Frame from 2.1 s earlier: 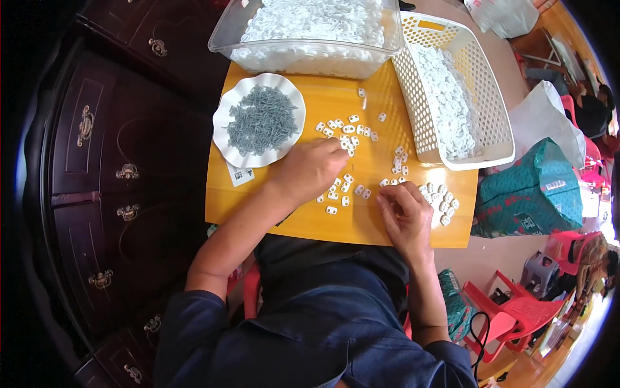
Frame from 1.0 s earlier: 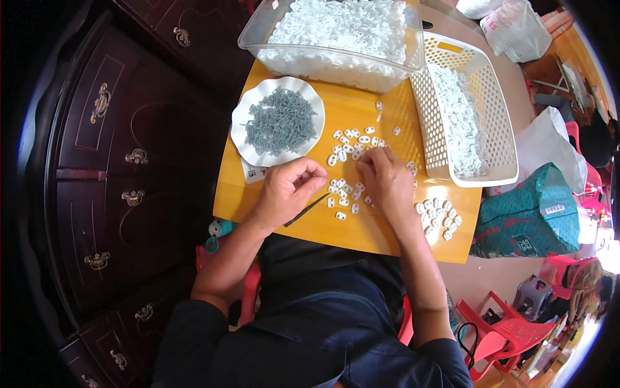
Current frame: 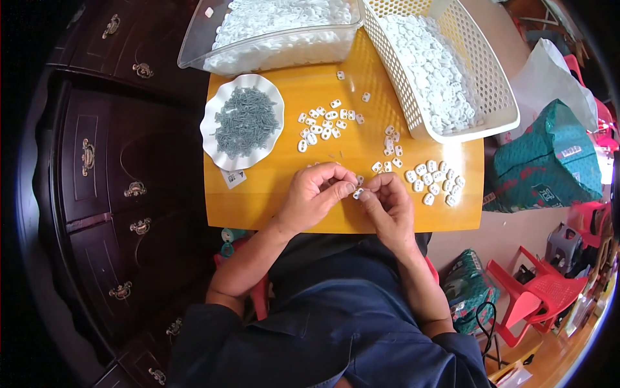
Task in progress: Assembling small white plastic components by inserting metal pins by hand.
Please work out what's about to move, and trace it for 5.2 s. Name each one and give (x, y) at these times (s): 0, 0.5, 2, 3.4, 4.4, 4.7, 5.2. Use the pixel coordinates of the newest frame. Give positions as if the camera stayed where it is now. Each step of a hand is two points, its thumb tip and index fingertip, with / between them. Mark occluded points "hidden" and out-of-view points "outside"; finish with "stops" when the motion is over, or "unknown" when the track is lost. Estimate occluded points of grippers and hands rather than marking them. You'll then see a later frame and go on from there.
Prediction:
small white plastic insert with two holes: (358, 193) (357, 194) (357, 192) (363, 191) (370, 188) stops
white oval plastic cover: (331, 115) (331, 115) hidden (358, 179) (373, 181) stops
left hand: (353, 184)/(354, 185) (350, 188)/(350, 189) (327, 122)/(328, 113) (353, 179)/(355, 173) (368, 198)/(375, 173) (370, 194)/(375, 173) (371, 200)/(378, 176)
right hand: (364, 193)/(368, 189) (361, 194)/(367, 190) (360, 192)/(372, 193) (367, 191)/(376, 188) (378, 186)/(387, 181) stops

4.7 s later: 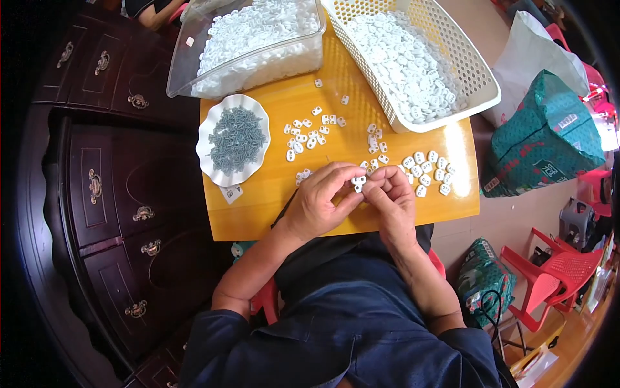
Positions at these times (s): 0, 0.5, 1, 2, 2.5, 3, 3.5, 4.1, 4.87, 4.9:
thin black pointed tool: (283, 210) (283, 210) (283, 210) (283, 210) (283, 210) (283, 210) (283, 210) (283, 210) (289, 197) (290, 198)
left hand: (361, 193)/(361, 171) (362, 198)/(364, 174) (358, 195)/(364, 174) (358, 195)/(361, 176) (356, 198)/(361, 177) (356, 194)/(361, 176) (354, 191)/(361, 174) (340, 194)/(345, 186) (283, 200)/(279, 203) (283, 201)/(280, 203)
right hand: (368, 185)/(374, 177) (369, 183)/(373, 178) (369, 181)/(369, 176) (367, 185)/(367, 182) (367, 184)/(366, 181) (367, 183)/(367, 182) (365, 183)/(366, 180) (370, 181)/(363, 168) stops

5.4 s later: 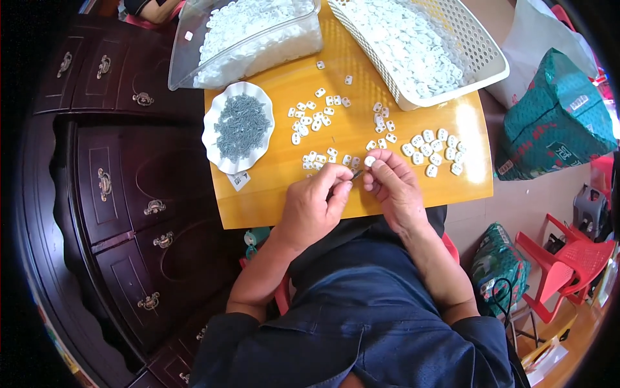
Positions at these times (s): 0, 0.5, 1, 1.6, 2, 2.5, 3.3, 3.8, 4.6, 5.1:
left hand: (345, 184)/(344, 178) (345, 183)/(345, 175) (346, 180)/(345, 172) (345, 177)/(348, 171) (350, 180)/(350, 173) (345, 175)/(351, 165) (346, 169)/(352, 168) (346, 170)/(352, 169) (348, 174)/(353, 171) (347, 184)/(351, 181)

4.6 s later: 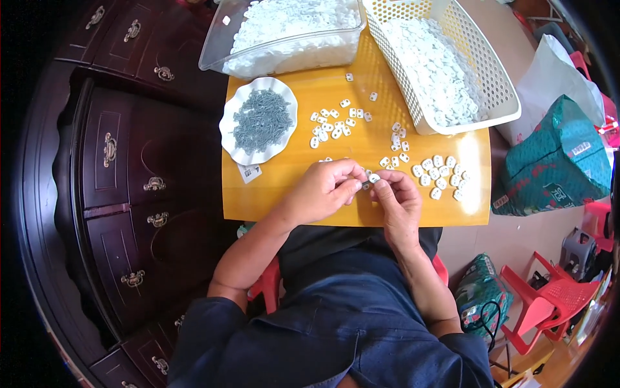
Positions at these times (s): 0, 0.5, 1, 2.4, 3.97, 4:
white oval plastic cover: (374, 178) (380, 177) (401, 170) (399, 175) (381, 172) (381, 172)
thin black pointed tool: (365, 182) (366, 195) (313, 177) (280, 183) stops
left hand: (359, 184)/(364, 182) (358, 193)/(361, 191) (307, 185)/(312, 177) (222, 129)/(218, 123) unknown
right hand: (378, 182)/(376, 175) (383, 181)/(382, 174) (406, 172)/(400, 163) (403, 173)/(398, 169) (391, 164)/(391, 166) (391, 163)/(391, 165)

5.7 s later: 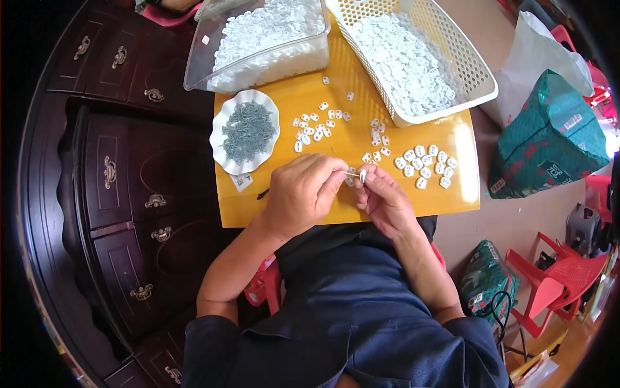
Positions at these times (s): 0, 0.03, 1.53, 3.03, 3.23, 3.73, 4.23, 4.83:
white oval plastic cover: (363, 176) (363, 176) (361, 178) (366, 175) (366, 175) (363, 176) (350, 185) (362, 179)
wooden toothpick: (353, 175) (353, 175) hidden hidden hidden hidden (244, 195) (244, 195)
left hand: (342, 173)/(339, 169) (342, 173)/(338, 170) (354, 170)/(355, 174) (272, 186)/(269, 187) (249, 193)/(246, 197) (258, 193)/(254, 189) (346, 197)/(341, 192) (323, 200)/(321, 200)
right hand: (370, 174)/(361, 173) (370, 174)/(360, 173) (368, 176)/(360, 175) (372, 174)/(367, 172) (370, 173)/(366, 171) (368, 175)/(362, 173) (356, 185)/(350, 183) (364, 181)/(362, 177)

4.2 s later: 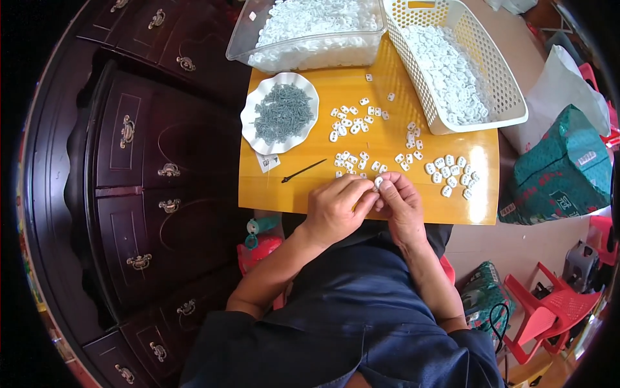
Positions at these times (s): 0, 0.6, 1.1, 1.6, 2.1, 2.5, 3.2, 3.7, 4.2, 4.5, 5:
small white plastic insert with two holes: hidden hidden (353, 189) (362, 194) (371, 199) (378, 203) (377, 207) (376, 208) (378, 207) (406, 191) (409, 189)
white oval plastic cover: (379, 181) (391, 177) (398, 173) (396, 174) (396, 174) (396, 174) (396, 174) (396, 174) (396, 174) (396, 174) (397, 179)
small metal pin: hidden hidden hidden hidden hidden (368, 204) (373, 204) (373, 206) (375, 204) (404, 186) (408, 184)
left hand: (374, 193)/(371, 186) (350, 192)/(349, 191) (346, 205)/(344, 203) (345, 205)/(343, 201) (346, 208)/(342, 205) (362, 206)/(361, 203) (368, 203)/(367, 199) (367, 205)/(366, 202) (369, 206)/(369, 199) (377, 181)/(382, 168) (395, 181)/(392, 175)
right hand: (384, 183)/(378, 180) (392, 180)/(391, 176) (407, 175)/(407, 170) (367, 198)/(361, 186) (371, 198)/(370, 193) (383, 202)/(379, 198) (382, 206)/(386, 200) (380, 208)/(386, 204) (382, 206)/(389, 204) (410, 191)/(414, 185) (413, 189)/(417, 184)

